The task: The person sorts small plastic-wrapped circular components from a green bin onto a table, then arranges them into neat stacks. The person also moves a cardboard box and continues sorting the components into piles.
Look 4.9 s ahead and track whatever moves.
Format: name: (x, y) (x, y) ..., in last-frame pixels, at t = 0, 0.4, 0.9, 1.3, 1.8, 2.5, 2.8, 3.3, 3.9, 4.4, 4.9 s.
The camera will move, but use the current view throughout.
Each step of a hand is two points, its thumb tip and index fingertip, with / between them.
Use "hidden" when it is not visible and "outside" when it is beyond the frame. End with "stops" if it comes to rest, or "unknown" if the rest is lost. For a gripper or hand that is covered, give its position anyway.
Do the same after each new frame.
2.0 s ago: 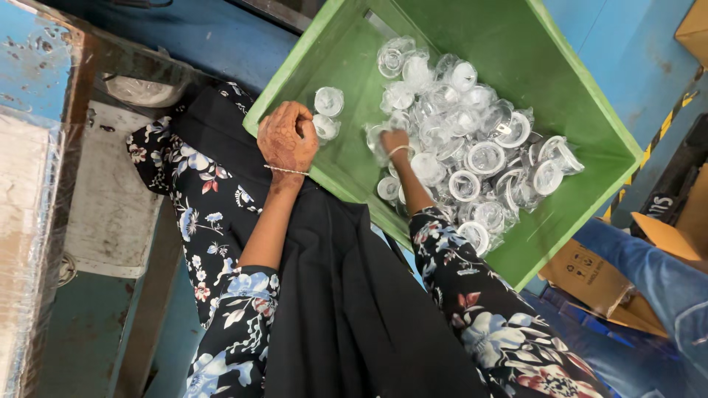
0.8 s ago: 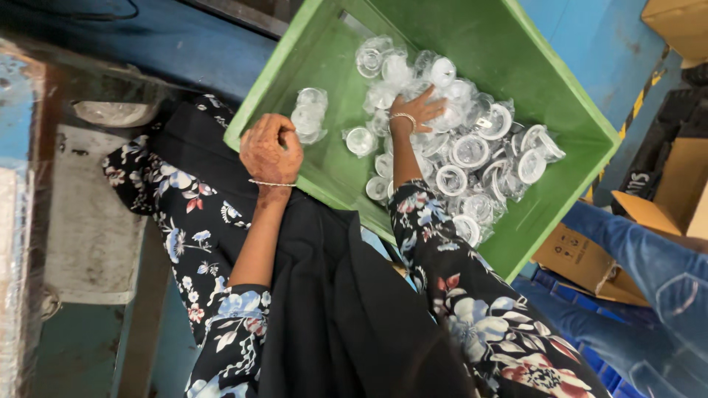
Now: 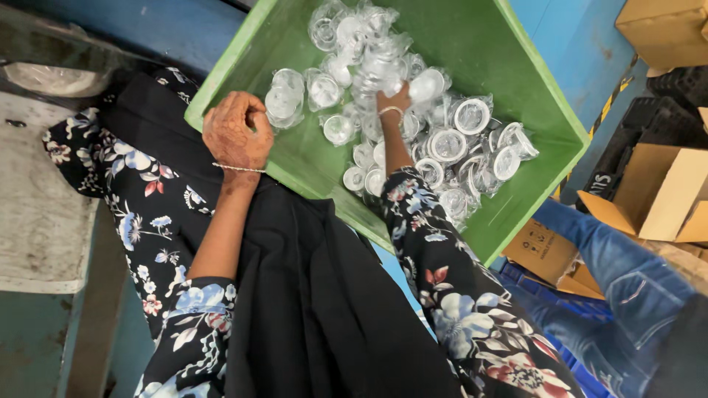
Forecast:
left hand: (255, 112)/(258, 112) (254, 112)/(257, 113) (252, 108)/(255, 110) (247, 108)/(252, 107) (239, 109)/(246, 108) (247, 103)/(253, 105) (251, 103)/(253, 105) (250, 111)/(253, 111) (247, 109)/(252, 108) (250, 109)/(253, 108) (256, 105)/(256, 105)
right hand: (373, 82)/(407, 63) (392, 109)/(412, 106) (412, 111)/(426, 112) (426, 110)/(438, 110) (486, 179)/(502, 177) (406, 145)/(428, 127) (348, 122)/(389, 93) (332, 128)/(340, 93) (366, 120)/(367, 113) (337, 140)/(363, 94) (322, 144)/(348, 107)

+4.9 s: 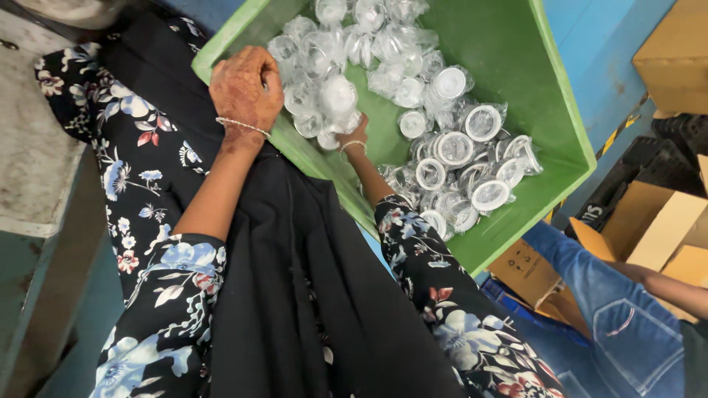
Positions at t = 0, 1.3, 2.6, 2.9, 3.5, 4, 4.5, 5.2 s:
left hand: (269, 71)/(269, 71) (274, 77)/(272, 78) (257, 81)/(261, 84) (259, 81)/(262, 84) (265, 76)/(264, 81) (267, 74)/(267, 76) (272, 73)/(271, 75) (283, 76)/(279, 74)
right hand: (328, 128)/(361, 94) (392, 92)/(425, 81) (352, 33)/(403, 31) (394, 85)/(418, 57) (420, 125)/(426, 100) (382, 128)/(386, 88) (387, 62)/(404, 33) (411, 73)/(428, 59)

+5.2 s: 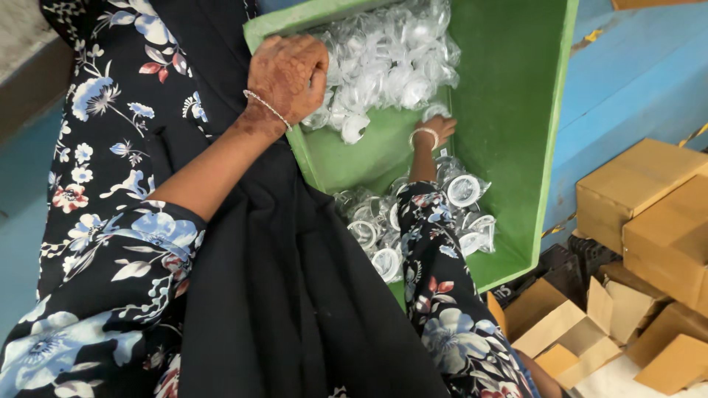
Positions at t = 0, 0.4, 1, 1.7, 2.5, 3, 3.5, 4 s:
left hand: (318, 72)/(316, 69) (324, 72)/(320, 69) (333, 71)/(333, 64) (365, 50)/(369, 41) outside outside outside outside
right hand: (420, 117)/(438, 113) (423, 93)/(433, 96) (358, 120)/(362, 113) (354, 115)/(351, 94) unknown

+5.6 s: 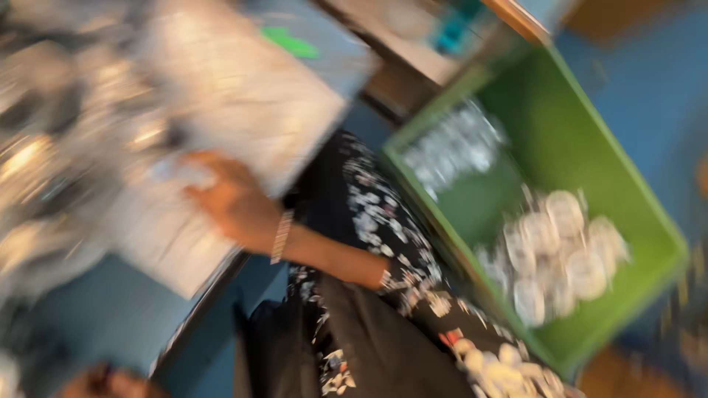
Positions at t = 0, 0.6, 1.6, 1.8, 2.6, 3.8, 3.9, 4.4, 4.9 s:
small wrapped white round component: (179, 174) (183, 193) (212, 172) (210, 176) (179, 199) (190, 182) (186, 182) (192, 182) (100, 244)
right hand: (187, 200)/(185, 189) (233, 220)/(202, 194) (266, 173)/(247, 165) (253, 168)/(235, 164) (217, 204)/(219, 169) (229, 189)/(230, 166) (227, 189)/(228, 166) (225, 201)/(232, 147) (159, 237)/(141, 195)

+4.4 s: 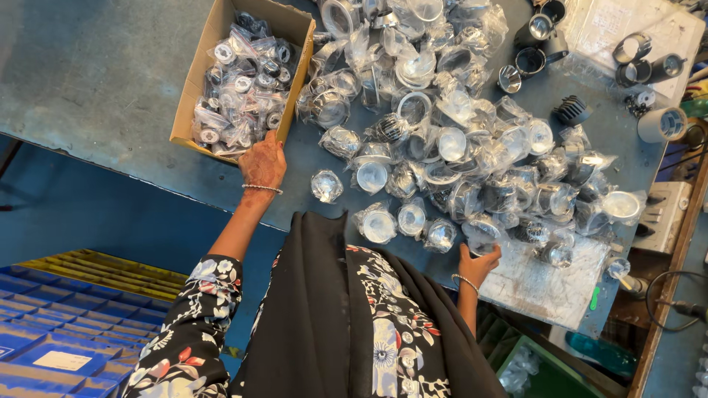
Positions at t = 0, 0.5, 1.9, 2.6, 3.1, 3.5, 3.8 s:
open cardboard box of wrapped parts: (243, 82) (239, 75) (312, 81) (572, 173) (567, 176) stops
left hand: (281, 143)/(276, 136) (202, 98)/(179, 84) (256, 159)/(245, 141) (507, 188)/(507, 161) (369, 226)/(371, 219) (328, 217)/(331, 207) (246, 187)/(253, 179)
right hand: (462, 244)/(497, 243) (464, 239)/(492, 233) (381, 180)/(389, 150) (574, 238)/(572, 232) (610, 216)/(620, 206) (366, 150)/(366, 135) (296, 121)/(285, 99)

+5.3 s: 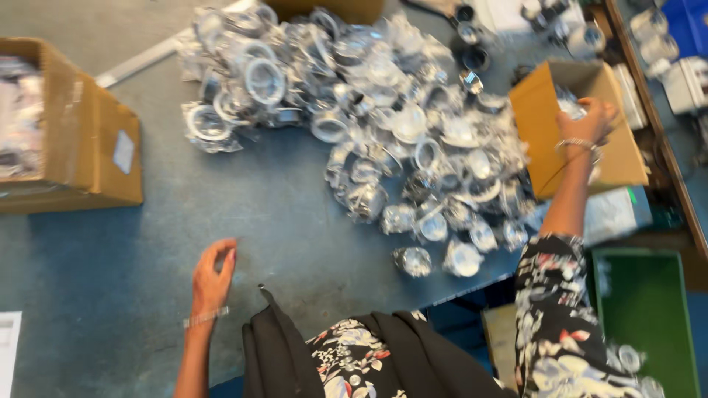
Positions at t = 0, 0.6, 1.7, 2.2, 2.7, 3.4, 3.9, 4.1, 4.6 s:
wrapped white ring fixture: (208, 122) (218, 130) (286, 214) (229, 248) (202, 283) (179, 299) stops
wrapped grey ring fixture: hidden hidden hidden (343, 202) (253, 249) (210, 261) stops
wrapped white ring fixture: hidden hidden (323, 203) (318, 206) (318, 206) (260, 225) (289, 280) (301, 279) (290, 264)
left hand: (233, 253)/(230, 242) (268, 143)/(244, 109) (287, 226)/(258, 221) (219, 243)/(215, 249) (177, 298)/(171, 298) (217, 268)/(203, 261) (280, 266)/(277, 256) (269, 269)/(276, 269) (257, 247)/(260, 247)
right hand: (557, 112)/(576, 99) (200, 57)/(188, 18) (312, 190)/(299, 172) (346, 218)/(335, 193) (272, 262)/(244, 259) (274, 243)/(269, 234) (302, 258)/(314, 259) (299, 237)/(308, 245) (297, 261)/(292, 239)

